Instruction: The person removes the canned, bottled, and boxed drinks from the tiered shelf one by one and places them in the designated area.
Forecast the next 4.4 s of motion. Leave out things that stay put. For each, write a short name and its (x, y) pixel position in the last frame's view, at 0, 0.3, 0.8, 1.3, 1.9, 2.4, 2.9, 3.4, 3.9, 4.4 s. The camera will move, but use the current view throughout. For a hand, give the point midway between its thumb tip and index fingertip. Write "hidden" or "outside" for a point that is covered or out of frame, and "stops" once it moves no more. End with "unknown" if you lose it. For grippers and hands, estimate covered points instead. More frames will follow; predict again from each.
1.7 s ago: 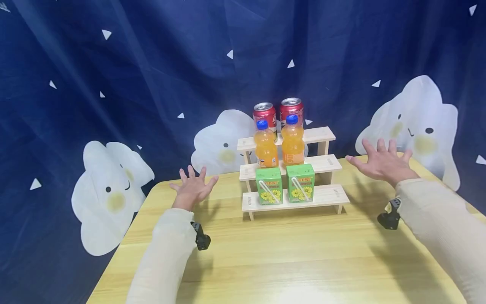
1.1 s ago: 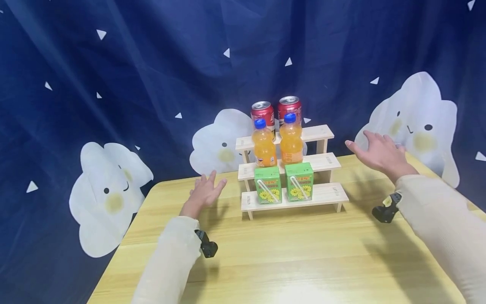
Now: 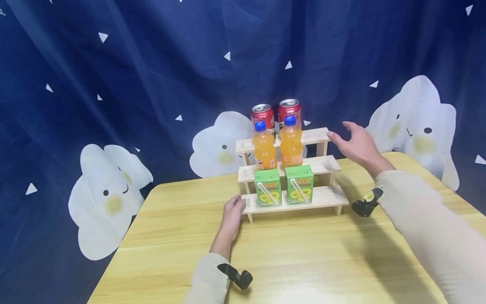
red drink can: (289, 114) (289, 114) (289, 114) (289, 114) (289, 113) (291, 113) (307, 117) (318, 120) (320, 126) (329, 135)
right hand: (338, 126) (328, 121) (316, 112) (304, 106) (293, 106) (290, 108) (308, 104) (321, 105) (324, 111) (335, 120)

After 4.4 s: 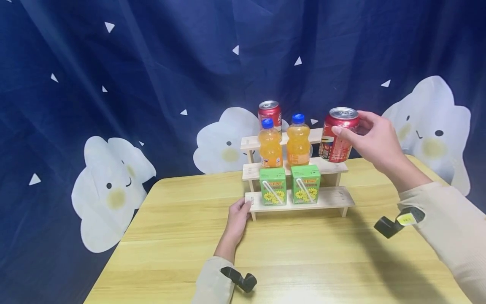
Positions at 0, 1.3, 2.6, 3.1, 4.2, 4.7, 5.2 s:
red drink can: (339, 135) (293, 210) (283, 219) stops
right hand: (346, 119) (294, 199) (284, 212) (284, 213) (289, 192) (288, 143) (283, 104)

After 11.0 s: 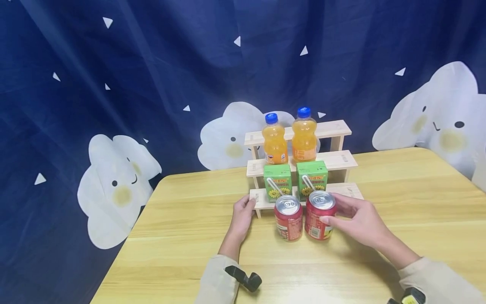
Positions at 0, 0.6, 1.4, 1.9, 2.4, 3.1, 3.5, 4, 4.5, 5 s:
right hand: (326, 206) (323, 206) (322, 207) (337, 192) (338, 166) (322, 132) (312, 125) (305, 121) stops

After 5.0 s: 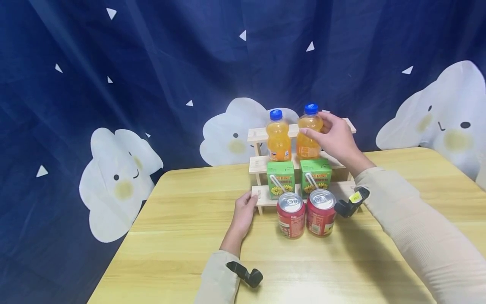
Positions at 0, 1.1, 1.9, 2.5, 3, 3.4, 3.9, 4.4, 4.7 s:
orange soda bottle with blue cap: (310, 133) (338, 138) (369, 166) (365, 200) (356, 210) (353, 215) (353, 220) (352, 220) (347, 224)
right hand: (310, 119) (343, 120) (375, 150) (369, 187) (360, 197) (359, 203) (357, 209) (356, 209) (356, 198)

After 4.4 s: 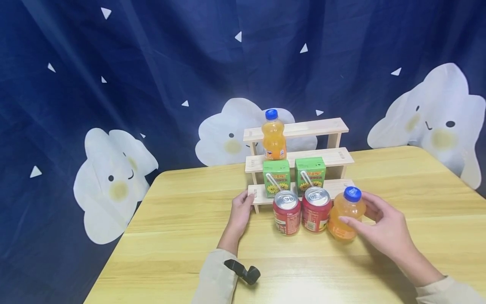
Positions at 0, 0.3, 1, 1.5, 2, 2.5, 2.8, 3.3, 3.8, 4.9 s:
orange soda bottle with blue cap: (274, 136) (274, 136) (274, 136) (274, 136) (274, 135) (274, 135) (277, 135) (294, 133) (321, 133) (373, 144)
right hand: (350, 205) (349, 194) (326, 139) (296, 124) (272, 123) (269, 125) (271, 125) (289, 123) (316, 119) (371, 134)

